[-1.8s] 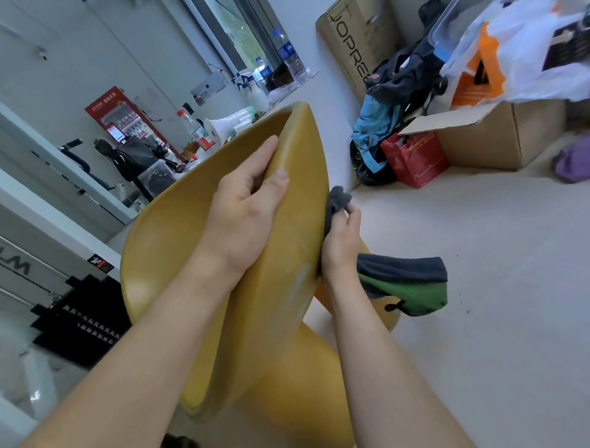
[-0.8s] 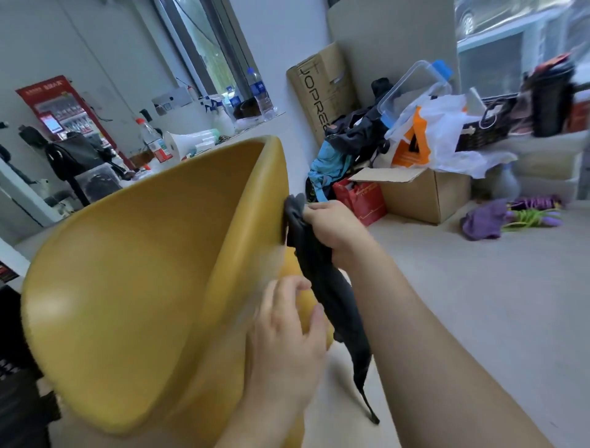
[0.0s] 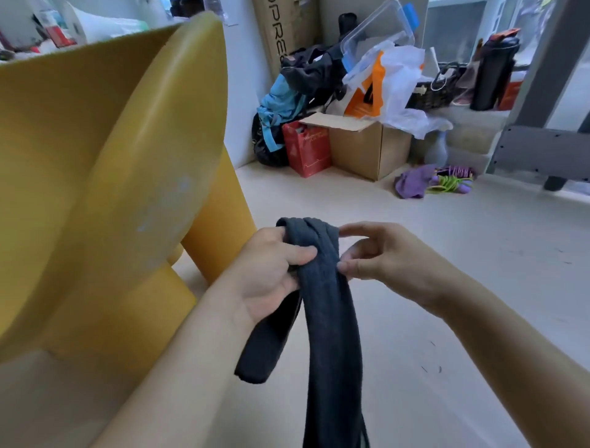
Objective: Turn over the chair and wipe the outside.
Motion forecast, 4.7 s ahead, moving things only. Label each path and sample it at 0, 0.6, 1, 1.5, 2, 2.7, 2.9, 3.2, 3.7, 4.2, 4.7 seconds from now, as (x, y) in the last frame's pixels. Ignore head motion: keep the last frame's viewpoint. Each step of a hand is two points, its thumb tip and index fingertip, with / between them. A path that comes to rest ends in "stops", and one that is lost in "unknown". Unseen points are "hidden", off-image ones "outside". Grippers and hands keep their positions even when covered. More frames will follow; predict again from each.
yellow plastic tub chair: (106, 199) (106, 199) (106, 199) (106, 199) (106, 199) (47, 172) (67, 177) (89, 173) (93, 167) (95, 163) (96, 162)
dark grey and green towel: (318, 309) (346, 290) (310, 296) (335, 307) (312, 268) (220, 94) (219, 202) (198, 135) (198, 140) (187, 154) (194, 225)
left hand: (314, 253)/(328, 235) (341, 269)/(327, 245) (276, 227)/(290, 223) (319, 288)/(305, 249) (302, 177)/(284, 185) (158, 100)/(170, 77) (204, 104)/(176, 40) (159, 128)/(145, 68) (162, 80)/(131, 64) (157, 60)/(146, 56) (180, 61)/(171, 64)
right hand: (333, 268)/(330, 235) (318, 232)/(325, 237) (306, 259)/(292, 225) (301, 223)/(298, 214) (300, 217)/(303, 188) (226, 30)/(238, 20) (237, 151)/(244, 139) (221, 93)/(223, 81) (217, 99)/(224, 84) (198, 121)/(230, 109) (208, 206)/(228, 203)

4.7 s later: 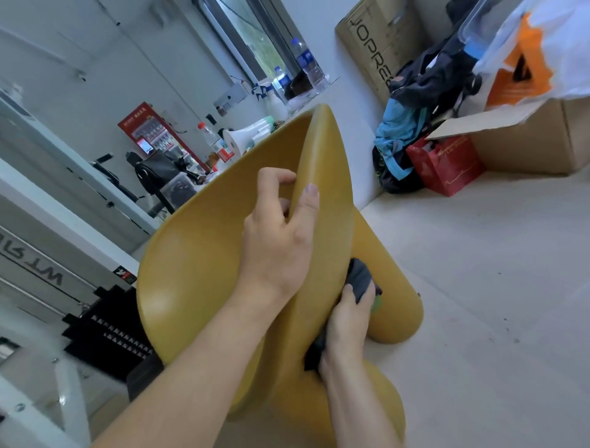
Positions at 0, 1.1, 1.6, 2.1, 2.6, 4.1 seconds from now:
yellow plastic tub chair: (263, 272) (267, 272) (273, 270) (289, 254) (294, 262) (228, 322)
dark grey and green towel: (346, 300) (357, 316) (360, 302) (373, 316) (378, 297) (326, 360)
left hand: (311, 181)/(303, 182) (331, 195)/(312, 158) (327, 231)/(314, 189) (349, 202)/(337, 170) (366, 237)/(356, 195) (278, 390)/(274, 355)
right hand: (356, 281)/(375, 269) (349, 293)/(338, 282) (356, 285)/(348, 272) (356, 305)/(356, 287) (373, 266)/(377, 291) (342, 320)/(349, 298)

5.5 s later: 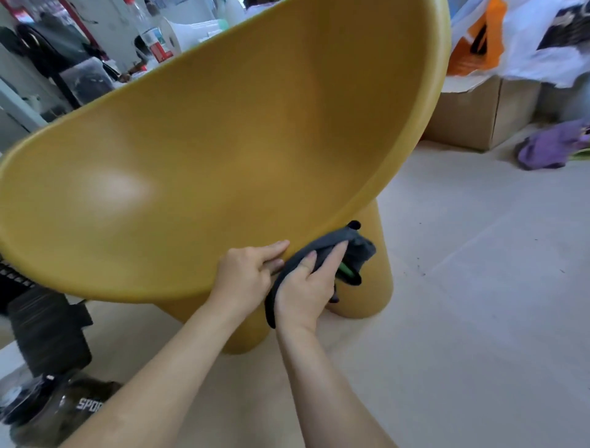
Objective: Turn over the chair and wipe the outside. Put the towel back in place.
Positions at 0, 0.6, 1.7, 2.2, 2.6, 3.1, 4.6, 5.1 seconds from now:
yellow plastic tub chair: (244, 171) (239, 174) (227, 173) stops
dark grey and green towel: (318, 263) (233, 339) (190, 369) (200, 294) (177, 321) (227, 263) hidden hidden
left hand: (276, 260)/(286, 241) (232, 278)/(243, 258) (181, 278)/(213, 258) (106, 240)/(163, 241) (136, 227)/(152, 185) (155, 222)/(183, 201) unknown
right hand: (314, 252)/(344, 238) (239, 297)/(234, 282) (196, 277)/(181, 280) (225, 208)/(217, 230) (158, 229)/(179, 264) (202, 161)/(228, 160) unknown

